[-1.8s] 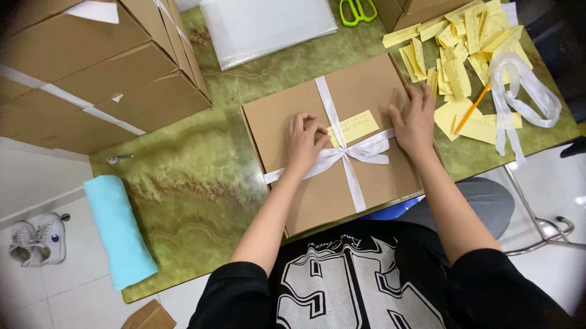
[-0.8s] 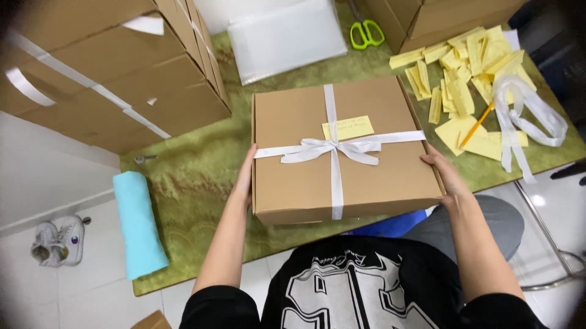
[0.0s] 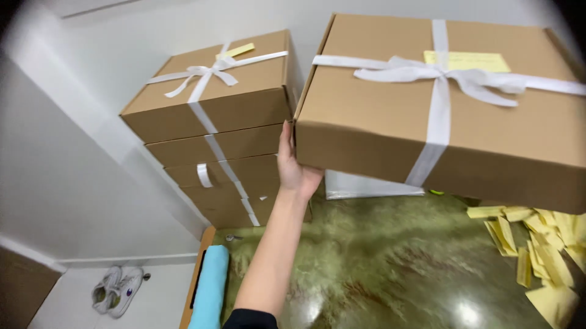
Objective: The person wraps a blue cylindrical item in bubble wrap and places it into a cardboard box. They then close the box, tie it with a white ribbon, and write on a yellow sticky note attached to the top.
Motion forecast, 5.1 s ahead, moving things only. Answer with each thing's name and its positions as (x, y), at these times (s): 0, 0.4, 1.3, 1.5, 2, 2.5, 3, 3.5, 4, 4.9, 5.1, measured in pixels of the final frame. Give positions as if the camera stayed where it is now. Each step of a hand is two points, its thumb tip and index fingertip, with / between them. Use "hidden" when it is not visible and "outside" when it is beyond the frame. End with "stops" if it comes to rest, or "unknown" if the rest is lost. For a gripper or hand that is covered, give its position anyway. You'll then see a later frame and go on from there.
cardboard box with white ribbon bow and yellow note: (444, 105) (309, 29) (189, 56) (193, 54) hidden hidden hidden hidden hidden hidden hidden
clear plastic zip bag: (374, 186) (374, 186) (374, 186) (374, 186) (374, 186) (374, 186) (374, 186) (382, 173) (381, 185) (365, 205) (372, 215)
left hand: (286, 123)/(308, 115) (184, 59)/(167, 58) (152, 94)/(107, 88) (228, 100)/(202, 75) (317, 196)/(305, 175) (375, 273)/(364, 249) (351, 206)/(335, 200) (356, 198)/(348, 200) (360, 229)/(367, 218) (320, 212)/(319, 211) (342, 234)/(322, 240)

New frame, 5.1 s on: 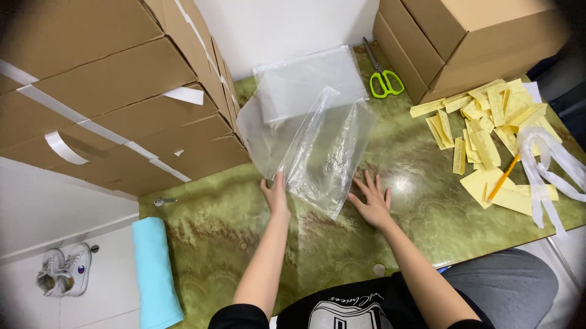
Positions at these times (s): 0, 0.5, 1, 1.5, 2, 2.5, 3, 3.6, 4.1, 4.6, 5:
clear plastic zip bag: (307, 142) (312, 137) (333, 149) (329, 154) (328, 161) (331, 161) (329, 158) (320, 156) (319, 154) (326, 149) (332, 147)
left hand: (278, 170)/(260, 178) (344, 205)/(324, 181) (329, 234)/(329, 204) (326, 237)/(324, 217) (308, 244)/(305, 242) (307, 242)/(304, 244) (310, 241)/(305, 243) (308, 241)/(301, 230) (328, 226)/(318, 207) (332, 204)/(329, 185) (338, 189)/(333, 167)
right hand: (347, 193)/(353, 177) (347, 210)/(348, 192) (417, 198)/(428, 188) (409, 202)/(420, 189) (313, 247)/(314, 220) (328, 231)/(332, 207) (408, 203)/(426, 187) (370, 217)/(399, 190) (368, 216)/(397, 191) (334, 196)/(333, 179) (312, 168)/(312, 149)

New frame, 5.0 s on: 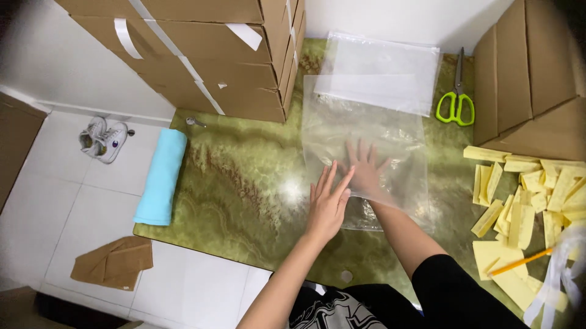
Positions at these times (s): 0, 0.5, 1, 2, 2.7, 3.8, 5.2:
clear plastic zip bag: (364, 148) (371, 123) (377, 148) (358, 156) (360, 159) (373, 150) (377, 166)
light blue roll: (161, 176) (161, 176) (161, 176) (181, 179) (400, 230) (416, 241) (386, 177)
left hand: (348, 191)/(354, 168) (365, 192)/(372, 168) (361, 226)/(346, 186) (193, 182)/(171, 178) (396, 246)/(381, 214) (332, 224)/(333, 223) (351, 240)/(363, 234)
right hand: (336, 158)/(346, 140) (340, 125)/(365, 86) (345, 203)/(348, 185) (330, 233)/(322, 227) (395, 216)/(398, 210) (404, 249)/(406, 222) (386, 161)/(387, 171)

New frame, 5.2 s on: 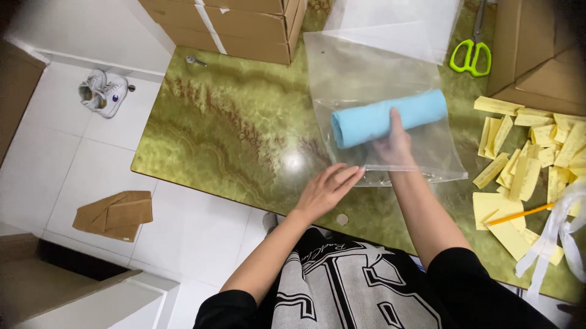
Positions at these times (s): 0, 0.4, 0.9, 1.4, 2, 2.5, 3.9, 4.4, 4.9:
clear plastic zip bag: (380, 108) (371, 104) (373, 108) (373, 98) (368, 94) (364, 100) (365, 114) (355, 126) (353, 131)
light blue roll: (388, 119) (374, 117) (375, 120) (367, 92) (360, 49) (358, 34) (360, 41) (351, 58) (350, 68)
left hand: (347, 179)/(360, 171) (325, 158)/(300, 146) (332, 148)/(314, 148) (329, 153)/(322, 155) (326, 142)/(318, 149) (318, 134)/(311, 143) (313, 147)/(297, 131) (314, 124)/(297, 100) (333, 115)/(325, 91)
right hand: (390, 101)/(390, 118) (373, 119)/(395, 126) (366, 149)/(369, 127) (346, 120)/(360, 95) (337, 77)/(350, 52) (341, 65)/(343, 38) (429, 158)/(425, 169) (385, 87)/(387, 70) (368, 105)/(372, 87)

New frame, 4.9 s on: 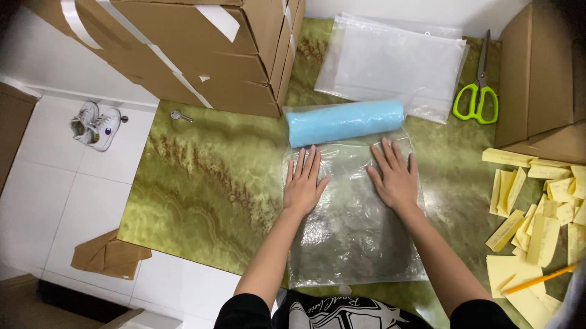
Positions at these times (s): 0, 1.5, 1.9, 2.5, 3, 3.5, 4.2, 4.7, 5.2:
clear plastic zip bag: (353, 194) (350, 186) (349, 181) (354, 179) (349, 181) (349, 183) (354, 103) (351, 170) (354, 183)
light blue roll: (344, 123) (344, 123) (344, 123) (344, 123) (344, 123) (346, 121) (348, 110) (354, 148) (354, 165)
left hand: (329, 178)/(319, 152) (319, 231)/(310, 208) (314, 236)/(314, 222) (305, 252)/(301, 238) (295, 226)/(287, 216) (287, 193)/(283, 191) (268, 98)/(272, 100) (287, 215)/(287, 223) (297, 219)/(286, 216)
right hand: (368, 167)/(371, 145) (386, 235)/(387, 217) (358, 258)/(360, 252) (367, 289)/(368, 281) (436, 246)/(432, 237) (417, 183)/(418, 180) (461, 82)/(455, 89) (430, 216)/(431, 215) (430, 208)/(435, 199)

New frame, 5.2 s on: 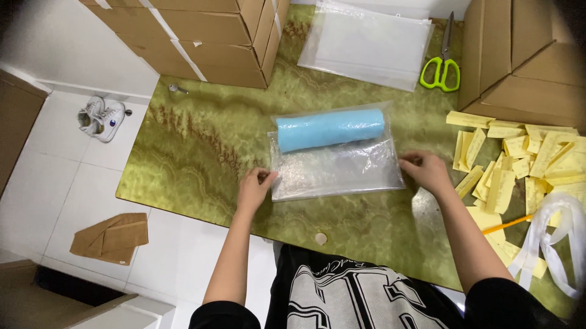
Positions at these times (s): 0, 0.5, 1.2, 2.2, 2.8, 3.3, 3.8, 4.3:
clear plastic zip bag: (335, 154) (335, 154) (337, 163) (338, 176) stops
light blue roll: (331, 129) (329, 127) (332, 145) (341, 154) (333, 156) stops
plain cardboard box: (549, 32) (549, 32) (549, 32) (549, 32) outside outside (402, 57) (398, 85)
left hand: (278, 174)/(269, 175) (278, 124)/(277, 131) (287, 151)/(274, 146) (316, 139)/(308, 123) (374, 112)/(378, 103) (390, 104)/(376, 81) (313, 109)/(292, 96) (305, 105)/(296, 104)
right hand: (397, 163)/(403, 158) (376, 111)/(384, 116) (376, 133)/(386, 133) (518, 104)/(511, 105) outside (507, 61)/(494, 83) (387, 118)/(377, 133) (391, 136)/(386, 146)

